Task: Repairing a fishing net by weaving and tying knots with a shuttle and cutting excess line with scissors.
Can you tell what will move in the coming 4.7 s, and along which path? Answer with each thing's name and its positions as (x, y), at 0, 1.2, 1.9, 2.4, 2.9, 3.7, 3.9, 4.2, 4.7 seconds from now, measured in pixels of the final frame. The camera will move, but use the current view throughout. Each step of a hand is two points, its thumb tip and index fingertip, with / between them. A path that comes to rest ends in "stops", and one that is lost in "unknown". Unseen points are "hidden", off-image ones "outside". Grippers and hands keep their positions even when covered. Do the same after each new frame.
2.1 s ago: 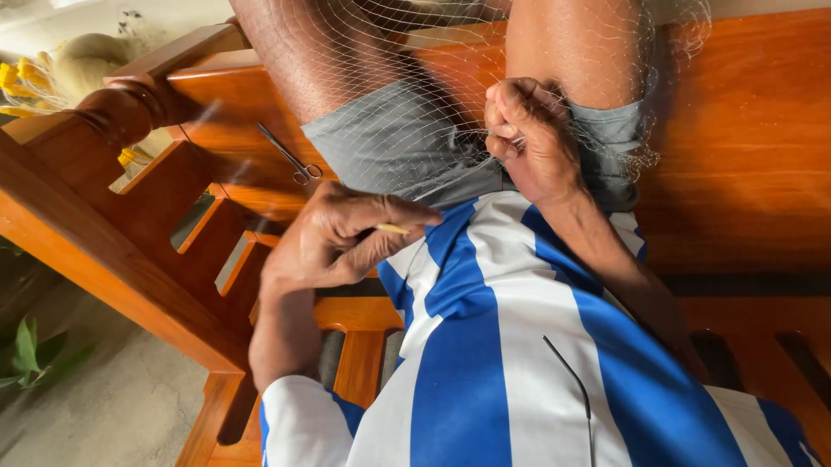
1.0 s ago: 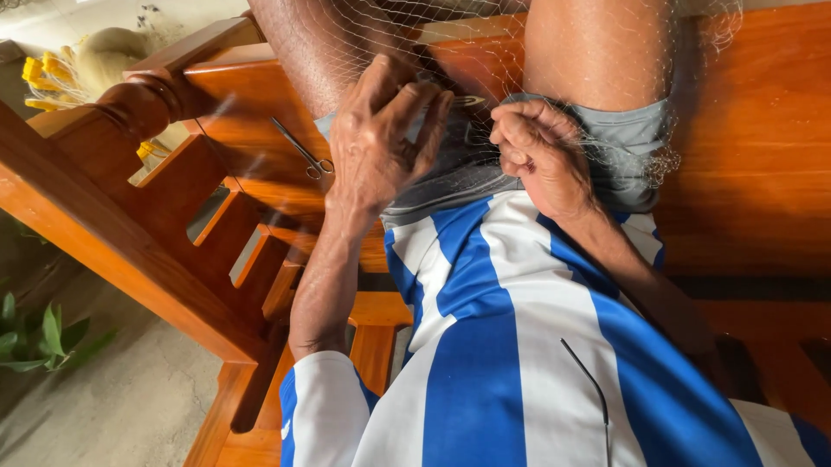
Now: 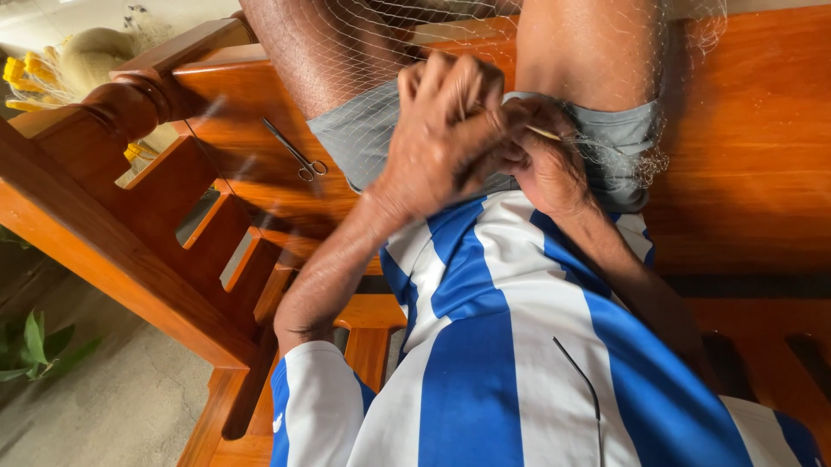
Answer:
wooden netting shuttle: (535, 130) hidden (505, 204) (499, 249) (444, 144) (478, 132) (475, 130) (471, 143) (482, 150)
fine nylon fishing net: (491, 54) (468, 98) (461, 77) (446, 54) stops
left hand: (509, 132)/(520, 120) outside (495, 213)/(512, 199) (494, 258)/(516, 249) (446, 140)/(459, 136) (480, 112)/(484, 104) (476, 109)/(479, 104) (472, 127)/(475, 124) (487, 137)/(488, 131)
right hand: (503, 120)/(510, 121) (511, 119)/(501, 137) (494, 119)/(477, 102) (533, 163)/(470, 165) (515, 73)/(500, 68) (525, 109)/(501, 103) (494, 117)/(481, 116) (471, 117)/(490, 131) (480, 108)/(490, 132)

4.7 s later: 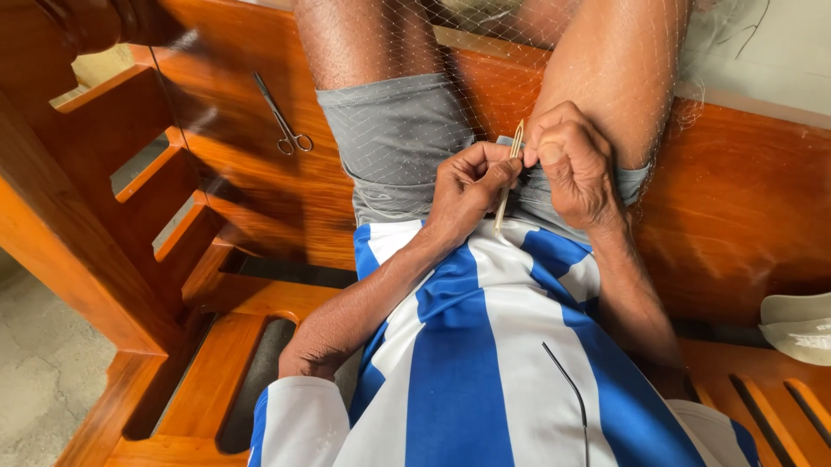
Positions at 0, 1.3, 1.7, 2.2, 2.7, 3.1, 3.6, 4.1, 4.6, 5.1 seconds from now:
wooden netting shuttle: (509, 174) (524, 157) (541, 126) (552, 118) (527, 103) (529, 54) outside (534, 25) (533, 65) (676, 68)
fine nylon fishing net: (487, 78) (500, 62) (506, 63) (514, 55) (520, 40) (555, 109) (546, 97) (550, 92) (570, 106) (567, 142)
left hand: (518, 163)/(518, 157) (531, 144)/(527, 138) (543, 143)/(543, 129) (547, 139)/(551, 127) (541, 110)/(525, 91) (538, 31)/(504, 50) outside outside/(506, 4) (541, 117)/(537, 132) (699, 123)/(659, 145)
right hand: (541, 139)/(537, 162) (552, 138)/(545, 162) (571, 140)/(552, 159) (583, 120)/(571, 138) (601, 69)/(603, 102) (552, 214)/(511, 192) (590, 119)/(571, 93) (562, 135)/(550, 133) (561, 139)/(554, 141) (562, 140)/(557, 158)

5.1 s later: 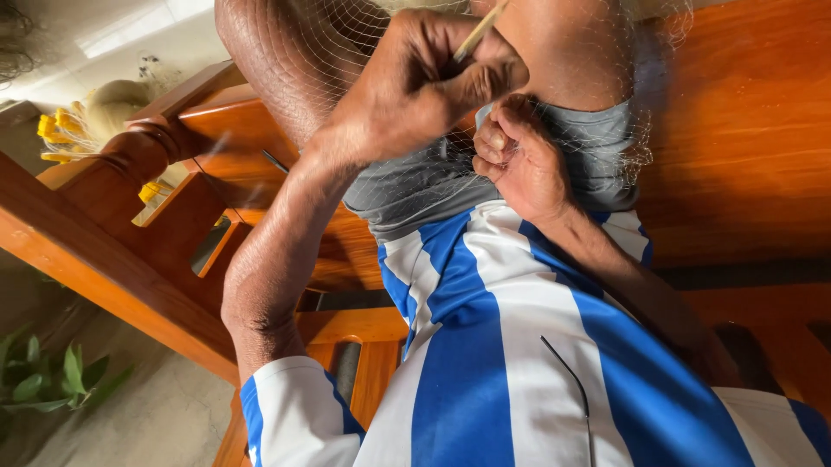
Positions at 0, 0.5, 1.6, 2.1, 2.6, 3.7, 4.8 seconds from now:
wooden netting shuttle: (475, 34) (473, 258) (521, 143) (431, 128) (432, 131) hidden hidden
fine nylon fishing net: (474, 123) (459, 94) (437, 85) (419, 89) (421, 89) (447, 108) (388, 128)
left hand: (525, 73)/(505, 107) (509, 243)/(519, 235) (525, 172)/(505, 120) (418, 133)/(417, 127) (433, 123)/(436, 124) (236, 158)/(242, 147) (478, 287)/(501, 286)
right hand: (501, 116)/(506, 134) (484, 115)/(477, 123) (492, 146)/(483, 135) (492, 125)/(494, 131) (494, 120)/(491, 127) (495, 120)/(481, 129) (474, 122)/(475, 124)

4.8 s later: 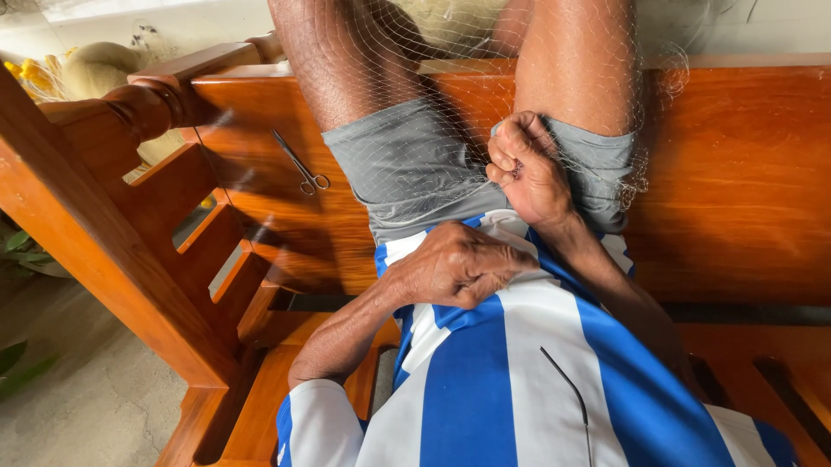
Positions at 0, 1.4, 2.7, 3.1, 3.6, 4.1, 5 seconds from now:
wooden netting shuttle: hidden (533, 201) (626, 193) (607, 186) (800, 242) (808, 256) (818, 261)
small metal scissors: (300, 165) (300, 165) (535, 202) (508, 192) (480, 181) (486, 164) (484, 137)
fine nylon fishing net: (467, 97) (470, 88) (470, 88) (470, 88) (475, 68) stops
left hand: (521, 264)/(541, 266) (467, 245)/(478, 225) (518, 209)/(526, 212) (523, 199)/(545, 176) (458, 227)/(484, 200) (465, 203)/(498, 167) (466, 178)/(492, 152)
right hand: (507, 125)/(506, 128) (505, 221)/(473, 211) (576, 170)/(561, 157) (572, 163)/(556, 144) (773, 215)/(706, 223) outside/(808, 213) outside/(733, 254)

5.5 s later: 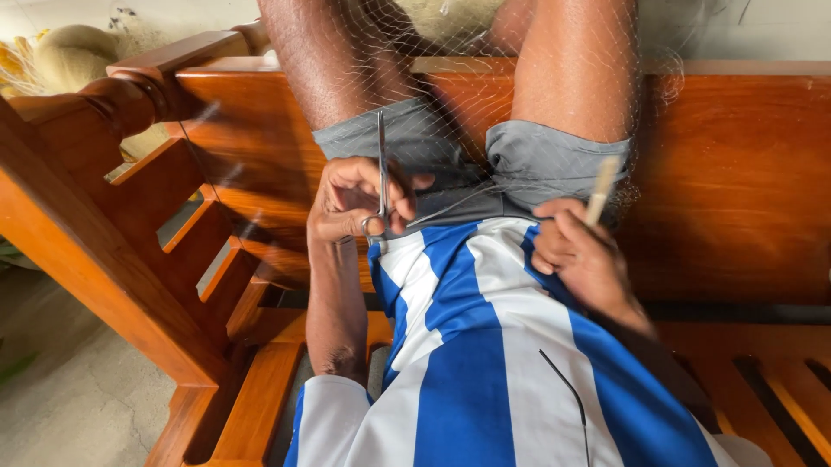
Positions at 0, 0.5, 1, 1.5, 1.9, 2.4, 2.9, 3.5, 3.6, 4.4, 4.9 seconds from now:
wooden netting shuttle: (597, 201) (564, 124) (606, 100) (615, 101) (608, 101) (612, 90) (610, 92) (588, 102) (587, 103) (606, 99) (631, 97)
small metal scissors: (382, 179) (435, 168) (450, 190) (485, 183) (484, 181) (491, 178) (489, 175) (485, 174) (484, 175) (483, 189) (446, 144)
left hand: (384, 225)/(402, 188) (437, 216)/(446, 178) (449, 237)/(458, 180) (472, 224)/(497, 189) (470, 220)/(497, 188) (481, 221)/(502, 188) (477, 217)/(499, 186) (471, 212)/(496, 183) (471, 212)/(495, 181) (482, 242)/(496, 202) (453, 181)/(438, 122)
right hand: (567, 213)/(541, 205) (536, 113)/(514, 121) (553, 131)/(545, 150) (536, 129)/(522, 140) (516, 125)/(504, 128) (515, 118)/(505, 123) (517, 114)/(510, 120) (516, 116)/(508, 122) (516, 117)/(508, 122) (519, 114)/(512, 113) (531, 116)/(521, 120)

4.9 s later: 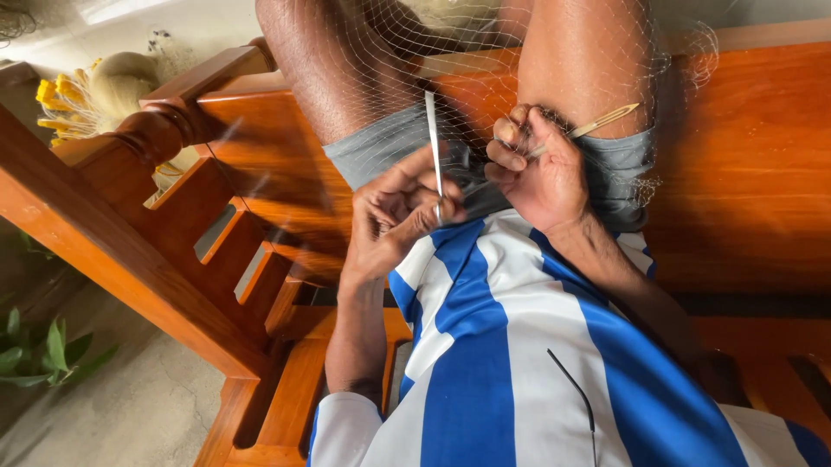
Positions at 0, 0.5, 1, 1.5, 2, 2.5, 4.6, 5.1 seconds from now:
wooden netting shuttle: (580, 131) (599, 190) (605, 229) (424, 203) (288, 183) (282, 173) stops
small metal scissors: (435, 156) (282, 165) (307, 181) stops
fine nylon fishing net: (478, 91) (480, 93) (479, 118) (479, 118) (479, 118) (479, 118) hidden outside
left hand: (444, 193)/(424, 134) (296, 175)/(278, 161) (452, 204)/(455, 200) (687, 260)/(696, 211) (259, 172)/(263, 179) (457, 250)/(431, 223) unknown
right hand: (533, 112)/(522, 117) (552, 170)/(525, 161) (565, 215)/(541, 200) (539, 229)/(524, 206) outside/(517, 416) outside/(473, 455) unknown

